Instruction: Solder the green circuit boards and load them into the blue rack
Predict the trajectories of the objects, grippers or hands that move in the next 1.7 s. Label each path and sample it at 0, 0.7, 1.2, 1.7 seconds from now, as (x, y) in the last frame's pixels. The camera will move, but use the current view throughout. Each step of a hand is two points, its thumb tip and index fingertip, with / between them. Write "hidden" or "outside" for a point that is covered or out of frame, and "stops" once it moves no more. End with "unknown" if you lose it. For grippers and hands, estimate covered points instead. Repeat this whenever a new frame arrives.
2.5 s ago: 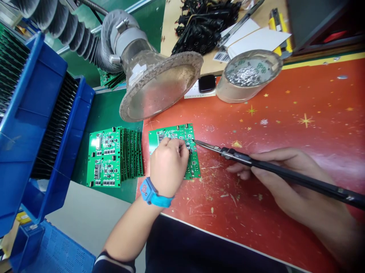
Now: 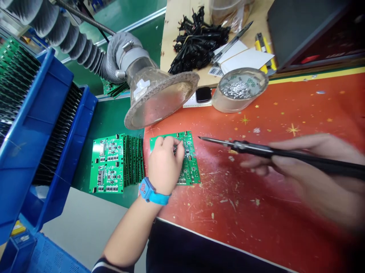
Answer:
black soldering iron: (274, 153) (261, 156) stops
right hand: (261, 151)/(260, 151) (237, 152)/(240, 149) (241, 156)/(245, 153) (242, 156)/(246, 154)

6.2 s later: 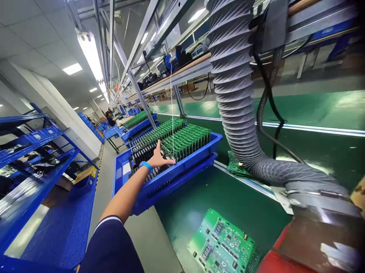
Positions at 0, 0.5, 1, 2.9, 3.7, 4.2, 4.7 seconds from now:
stack of green circuit boards: (224, 244) (224, 244) (224, 244) (224, 244) (218, 237) (218, 240) (175, 192)
thin solder wire: hidden (169, 114) (172, 103) stops

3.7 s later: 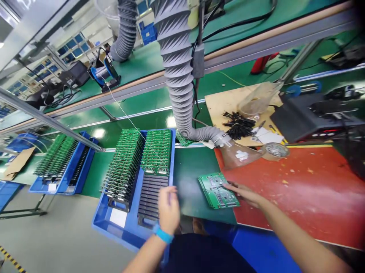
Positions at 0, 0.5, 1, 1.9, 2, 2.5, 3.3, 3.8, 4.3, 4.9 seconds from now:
stack of green circuit boards: (218, 190) (220, 191) (219, 196) (149, 186) (151, 187) (153, 188) (154, 196) (154, 196) hidden hidden
green circuit board: hidden hidden hidden hidden hidden hidden hidden (153, 184) (149, 177) (149, 202)
right hand: (223, 182)/(220, 181) (223, 185)/(218, 184) (221, 199)/(216, 169) (142, 191)/(144, 170) (148, 187)/(149, 170) (161, 181)/(159, 178) (169, 208)/(167, 190) (166, 187)/(163, 184) (161, 180)/(160, 175) (162, 205)/(159, 203)

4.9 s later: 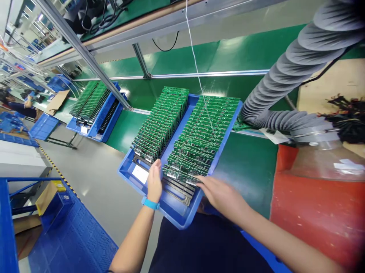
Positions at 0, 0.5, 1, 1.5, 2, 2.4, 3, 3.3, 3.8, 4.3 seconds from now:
green circuit board: (181, 174) (179, 179) (178, 183) (178, 191) (177, 184) (180, 185) stops
green circuit board: hidden hidden hidden hidden hidden hidden (184, 173) (185, 172) (192, 164) (189, 163)
left hand: (157, 165)/(160, 160) (166, 169)/(166, 164) (163, 172)/(165, 167) (160, 174)/(159, 165) (159, 173)/(157, 164) (163, 168)/(163, 162) (166, 173)/(166, 162) unknown
right hand: (201, 183)/(195, 179) (195, 188)/(191, 181) (192, 194)/(186, 183) (201, 202)/(192, 197) (200, 199)/(192, 194) (204, 193)/(202, 189) (202, 181)/(204, 184) (200, 180)/(205, 184) (209, 176)/(211, 176) (209, 174)/(206, 170)

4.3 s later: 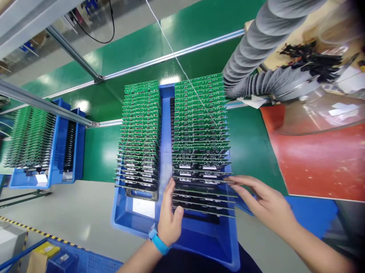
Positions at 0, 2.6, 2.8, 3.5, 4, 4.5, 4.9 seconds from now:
left hand: (180, 205)/(173, 183) (157, 170)/(166, 156) (162, 163)/(173, 156) (177, 154)/(173, 149) (173, 154)/(168, 147) (179, 164)/(174, 156) (177, 164)/(168, 155)
right hand: (235, 188)/(228, 182) (252, 181)/(239, 166) (254, 175)/(240, 150) (236, 183)/(236, 160) (243, 158)/(234, 150) (240, 163)/(230, 155) (236, 155)/(228, 150)

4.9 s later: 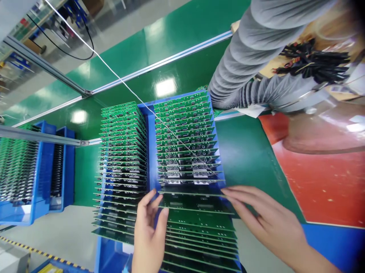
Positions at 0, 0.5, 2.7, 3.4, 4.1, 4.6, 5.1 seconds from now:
green circuit board: (194, 201) (193, 213) hidden hidden hidden hidden hidden
green circuit board: hidden hidden hidden hidden hidden (202, 232) (200, 246)
left hand: (162, 208)/(153, 192) (163, 210)/(158, 194) outside outside outside/(173, 251) outside/(195, 244) outside
right hand: (232, 201)/(221, 193) (236, 222)/(230, 214) unknown

